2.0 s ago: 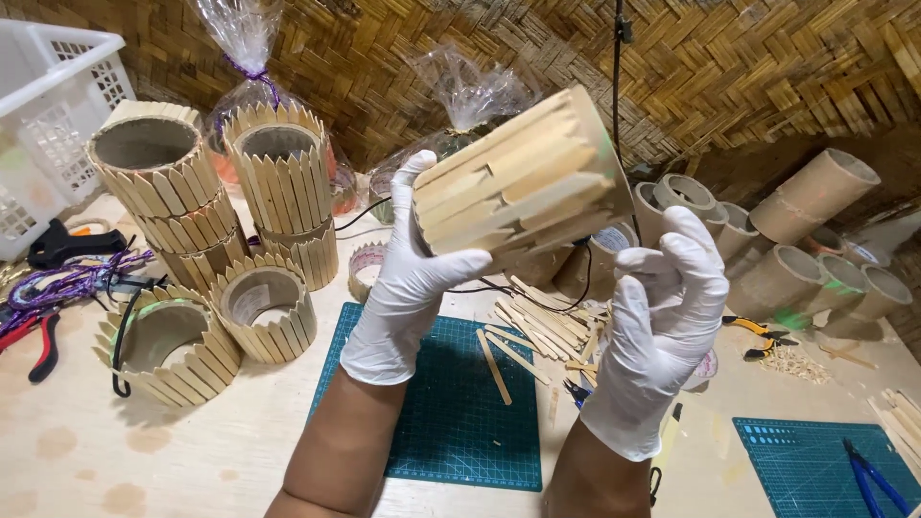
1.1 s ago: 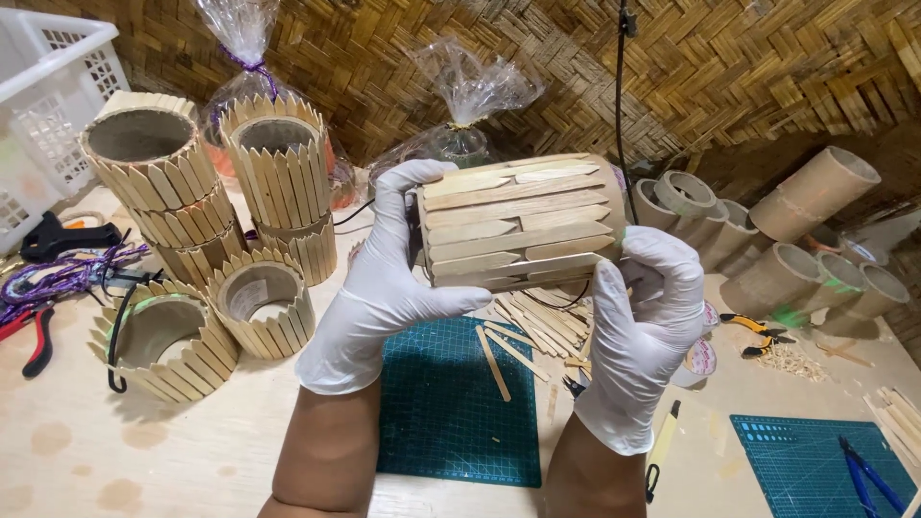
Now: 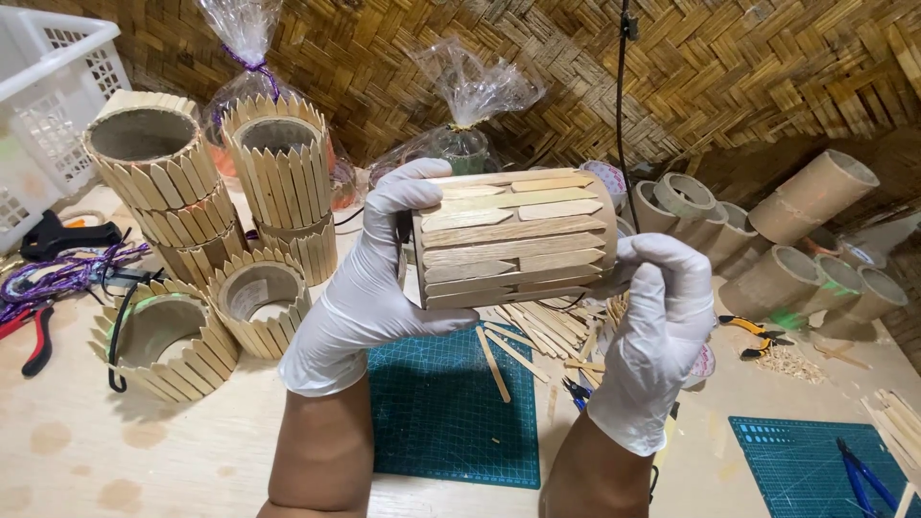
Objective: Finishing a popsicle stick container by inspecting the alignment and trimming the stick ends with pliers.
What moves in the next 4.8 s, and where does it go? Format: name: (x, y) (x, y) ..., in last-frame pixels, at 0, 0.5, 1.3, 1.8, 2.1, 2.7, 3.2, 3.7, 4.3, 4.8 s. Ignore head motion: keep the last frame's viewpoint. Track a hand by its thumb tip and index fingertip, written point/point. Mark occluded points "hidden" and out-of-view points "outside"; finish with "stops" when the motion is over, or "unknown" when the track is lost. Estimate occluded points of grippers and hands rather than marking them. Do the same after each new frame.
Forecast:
tall cardboard tube covered in popsicle sticks: (512, 237) (507, 233) (525, 233) (523, 231) (527, 250) (523, 261) (510, 233) (526, 233) (522, 226) (497, 144)
left hand: (476, 316)/(432, 196) (476, 312)/(426, 188) (471, 282)/(466, 245) (489, 300)/(453, 248) (488, 319)/(462, 245) (483, 316)/(480, 266) (470, 291)/(462, 254) (494, 285)/(486, 267) (481, 287)/(464, 237) (432, 201)/(461, 164)
right hand: (647, 266)/(640, 243) (582, 267)/(600, 263) (627, 267)/(624, 232) (624, 272)/(618, 242) (655, 262)/(656, 236) (631, 263)/(625, 255) (694, 282)/(692, 292) (610, 256)/(625, 247) (656, 270)/(646, 273) (700, 268)/(699, 257)

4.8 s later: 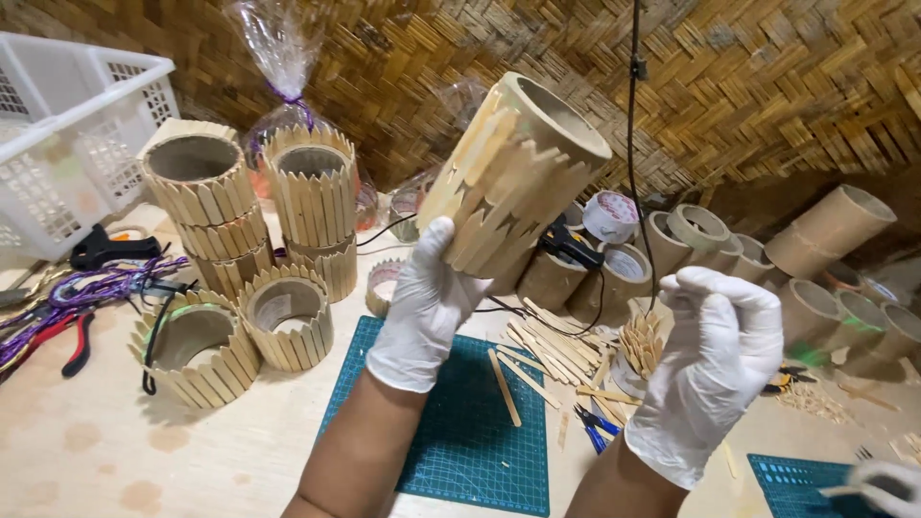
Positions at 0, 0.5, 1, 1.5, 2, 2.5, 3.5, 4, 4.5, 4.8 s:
tall cardboard tube covered in popsicle sticks: (512, 176) (545, 187) (522, 253) (510, 255) (527, 273) (525, 272) (509, 256) stops
left hand: (450, 226)/(479, 193) (478, 217)/(503, 203) (459, 267)/(492, 252) (445, 278)/(472, 255) (468, 291)/(496, 270) (464, 287)/(496, 270) (478, 299)/(463, 247) (464, 291)/(462, 252) (444, 261)/(502, 254) (441, 259)/(520, 268)
right hand: (706, 296)/(705, 285) (639, 286)/(672, 261) (589, 292)/(631, 236) (558, 307)/(563, 263) (598, 284)/(610, 265) (590, 284)/(601, 276) (619, 300)/(617, 296) (670, 306)/(686, 307) (657, 292)/(671, 281) (618, 286)/(631, 276)

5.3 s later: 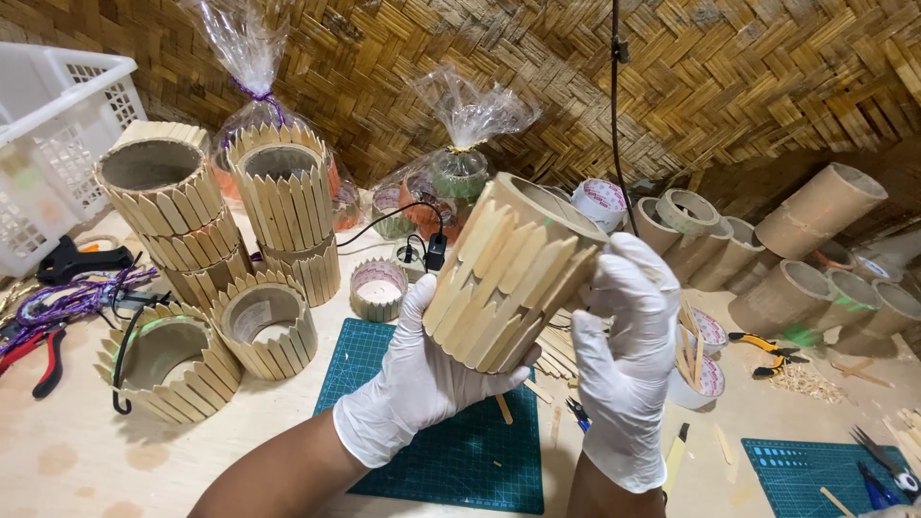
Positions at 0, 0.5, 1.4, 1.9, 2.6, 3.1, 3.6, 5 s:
tall cardboard tube covered in popsicle sticks: (511, 273) (528, 285) (502, 263) (494, 256) (503, 261) (505, 262) (542, 291) (504, 272)
left hand: (434, 278)/(519, 289) (448, 289)/(514, 290) (424, 270)/(503, 278) (418, 273)/(494, 273) (421, 284)/(477, 263) (428, 268)/(508, 278) (415, 306)/(450, 230) (496, 349)/(427, 281)
right hand: (586, 309)/(603, 259) (606, 298)/(621, 284) (670, 276)/(678, 277) (605, 294)/(622, 277) (592, 288)/(589, 295) (613, 298)/(647, 222) (586, 310)/(611, 277) (609, 300)/(616, 309)

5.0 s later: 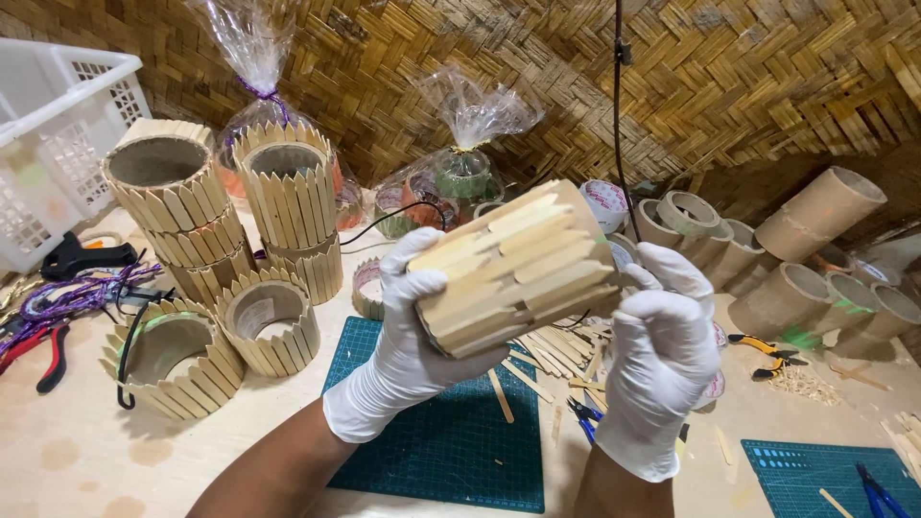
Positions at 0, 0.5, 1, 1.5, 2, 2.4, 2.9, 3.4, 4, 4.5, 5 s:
tall cardboard tube covered in popsicle sticks: (512, 269) (482, 235) (509, 265) (515, 267) (466, 230) (493, 251) (502, 265) (477, 238) (485, 243) (465, 225) (475, 233)
left hand: (503, 346)/(437, 277) (442, 272)/(441, 232) (487, 312)/(445, 236) (483, 330)/(449, 238) (440, 294)/(395, 210) (461, 320)/(422, 219) (475, 337)/(439, 229) (463, 286)/(410, 211) (439, 273)/(421, 227) (411, 256)/(420, 223) (424, 267)/(411, 221)
right hand: (616, 297)/(624, 307) (652, 307)/(648, 301) (580, 288)/(602, 282) (593, 294)/(604, 288) (718, 293)/(715, 299) (606, 297)/(613, 272) (604, 285)/(605, 281) (687, 273)/(719, 269) (579, 277)/(605, 250) (637, 269)/(646, 259) (600, 278)/(623, 241)

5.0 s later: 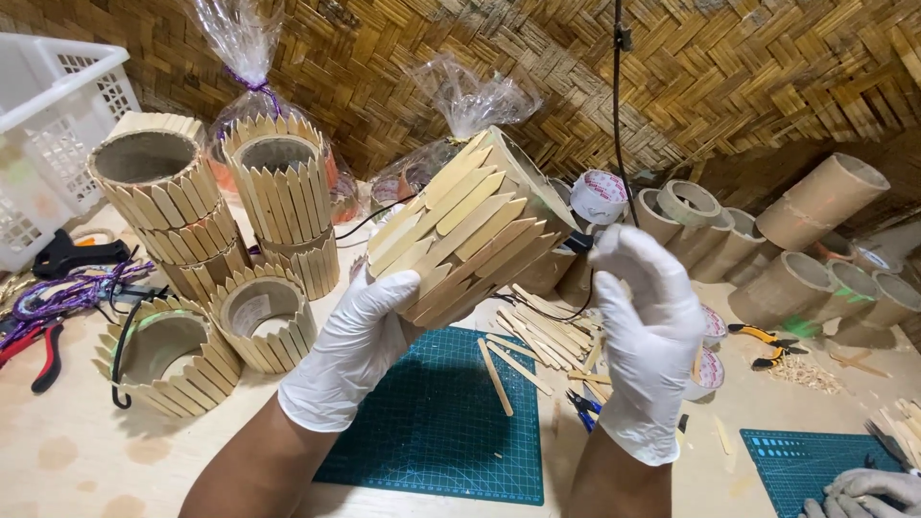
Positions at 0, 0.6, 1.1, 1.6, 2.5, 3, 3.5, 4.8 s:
tall cardboard tube covered in popsicle sticks: (471, 227) (467, 227) (461, 223) (467, 228) (442, 197) (451, 204) (468, 221) (480, 213)
left hand: (418, 264)/(405, 215) (424, 274)/(395, 219) (429, 275)/(387, 210) (460, 316)/(374, 214) (373, 227)/(428, 213) (382, 225)/(438, 225) (395, 233)/(452, 233) (395, 240)/(481, 223)
right hand: (598, 273)/(623, 234) (572, 275)/(587, 232) (468, 342)/(492, 291) (501, 316)/(472, 317) (682, 276)/(683, 265) (613, 277)/(614, 284) (499, 310)/(517, 286) (515, 310)/(519, 302)

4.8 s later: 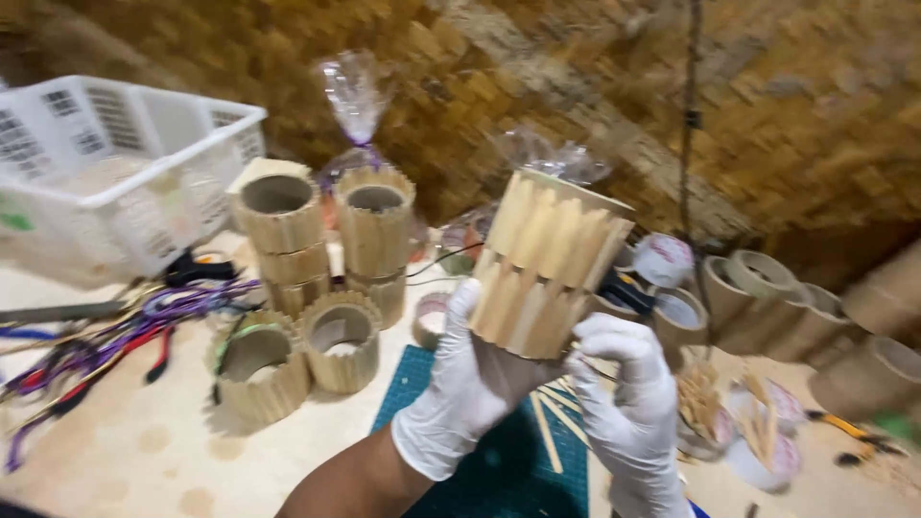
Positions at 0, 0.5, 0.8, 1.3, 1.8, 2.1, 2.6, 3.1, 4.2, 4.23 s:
left hand: (471, 282)/(548, 275) (467, 291)/(529, 278) (465, 291)/(524, 275) (461, 292)/(514, 264) (473, 300)/(497, 245) (465, 303)/(509, 277) (462, 291)/(517, 274) (465, 293)/(524, 278) stops
right hand: (577, 358)/(581, 351) (548, 367)/(558, 352) (556, 359)/(559, 351) (541, 367)/(556, 351) (552, 362)/(561, 367) (582, 357)/(584, 361) (559, 357)/(564, 348) (570, 353)/(568, 345) (563, 369)/(564, 366) (565, 368)/(566, 365)

